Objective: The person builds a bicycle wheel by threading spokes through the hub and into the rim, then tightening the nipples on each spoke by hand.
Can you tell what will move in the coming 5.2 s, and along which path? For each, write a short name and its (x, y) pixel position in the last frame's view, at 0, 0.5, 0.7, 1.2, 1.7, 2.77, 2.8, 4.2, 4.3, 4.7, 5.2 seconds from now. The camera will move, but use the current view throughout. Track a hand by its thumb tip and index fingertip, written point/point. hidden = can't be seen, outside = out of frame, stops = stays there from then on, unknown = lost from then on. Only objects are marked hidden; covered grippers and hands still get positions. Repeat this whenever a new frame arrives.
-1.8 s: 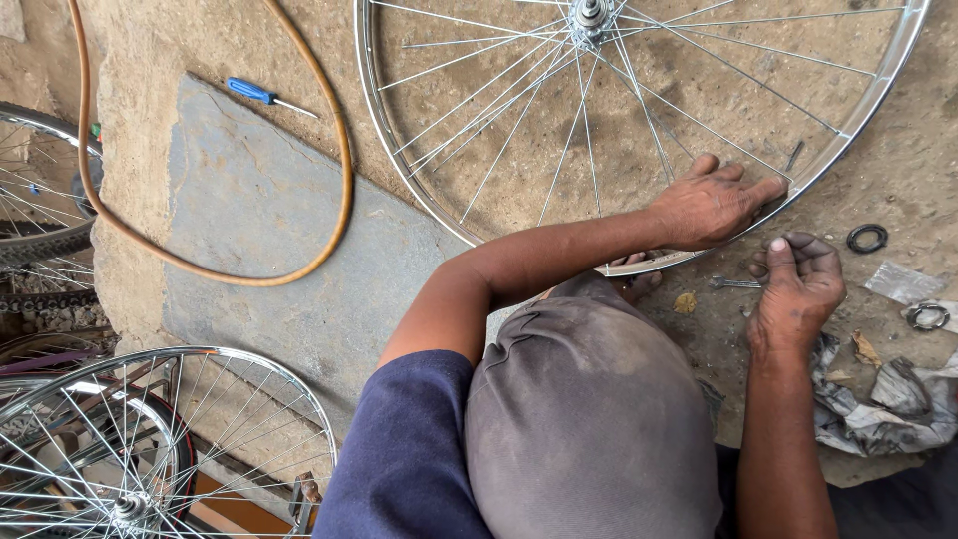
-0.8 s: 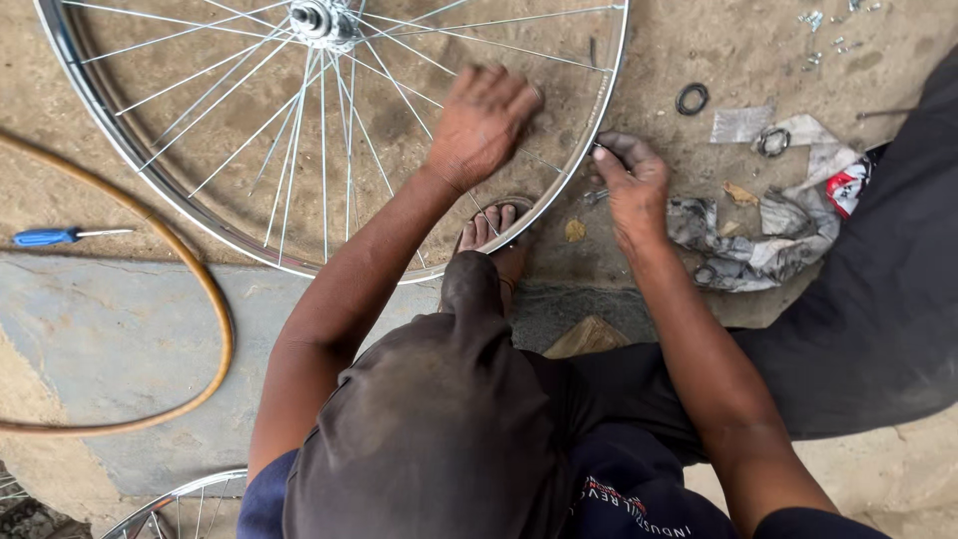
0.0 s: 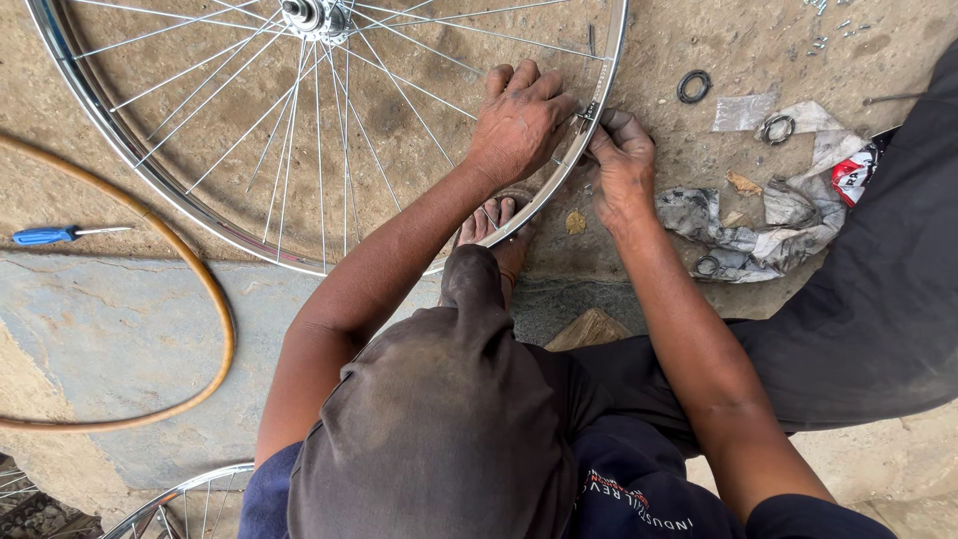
silver spoked bicycle wheel without tire: (322, 60) (325, 61) (324, 64) (361, 70) (360, 55) (286, 57) (282, 49) (349, 83) (346, 87) (360, 84) (363, 83)
left hand: (568, 126)/(566, 109) (570, 121)/(568, 108) (566, 121)/(566, 106) (576, 120)/(581, 73) (580, 115)/(584, 76) (549, 123)/(560, 92) (546, 124)/(556, 95) (299, 93)/(294, 83) (289, 95)/(288, 88) (442, 101)/(427, 70) (484, 124)/(483, 76)
right hand: (590, 125)/(595, 115) (587, 132)/(594, 117) (586, 133)/(591, 117) (579, 142)/(588, 120) (580, 140)/(582, 127) (594, 113)/(593, 102) (601, 106)/(600, 95) (616, 141)/(616, 139) (592, 153)/(589, 155) (617, 111)/(610, 115) (606, 149)/(608, 137)

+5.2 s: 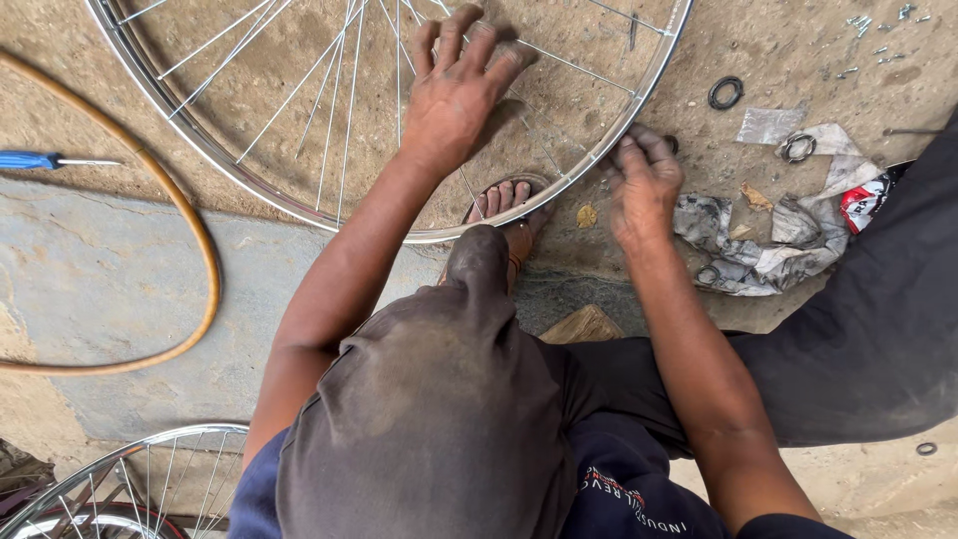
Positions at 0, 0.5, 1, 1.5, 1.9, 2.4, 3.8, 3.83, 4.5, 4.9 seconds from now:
silver spoked bicycle wheel without tire: (386, 30) (383, 28) (377, 30) (382, 27) outside stops
left hand: (506, 95)/(514, 43) (377, 27)/(365, 22) (403, 2)/(413, 4) (328, 17)/(319, 27) (444, 53)/outside (517, 91)/(541, 61) (576, 135)/(579, 130) (576, 136)/(578, 130) (575, 134)/(585, 121) (597, 132)/(610, 100)
right hand: (626, 141)/(630, 128) (565, 138)/(563, 133) (501, 171)/(502, 163) (511, 162)/(505, 159) (497, 182)/(491, 178) (617, 138)/(618, 124) (587, 144)/(599, 131) (588, 144)/(599, 131) (585, 155)/(594, 135) (588, 155)/(596, 134)

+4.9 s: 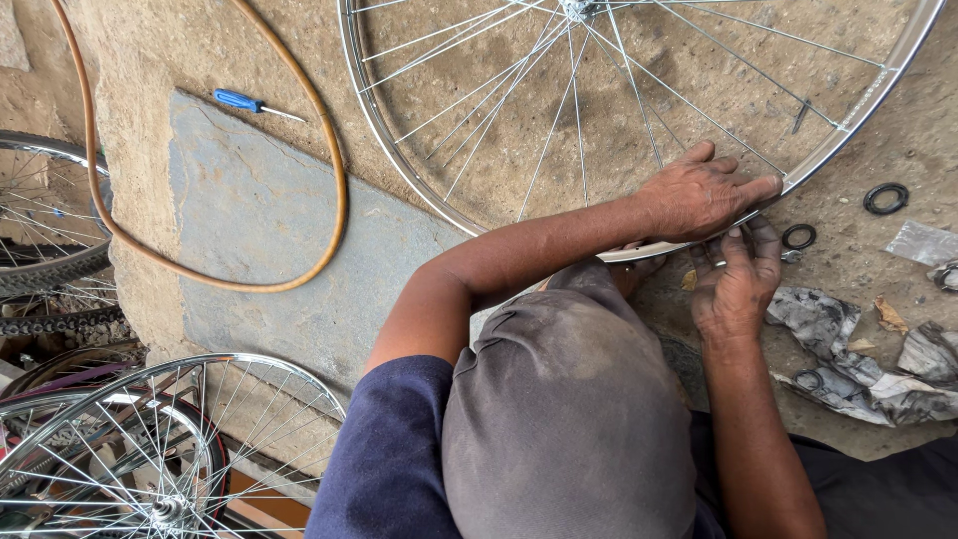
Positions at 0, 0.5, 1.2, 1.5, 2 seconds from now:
left hand: (748, 213)/(771, 187) (750, 216)/(765, 197) (762, 219)/(794, 185) (761, 213)/(787, 183) (744, 211)/(770, 186)
right hand: (733, 231)/(748, 214) (730, 230)/(747, 215) (730, 233)/(767, 224) (728, 231)/(762, 221) (721, 233)/(750, 220)

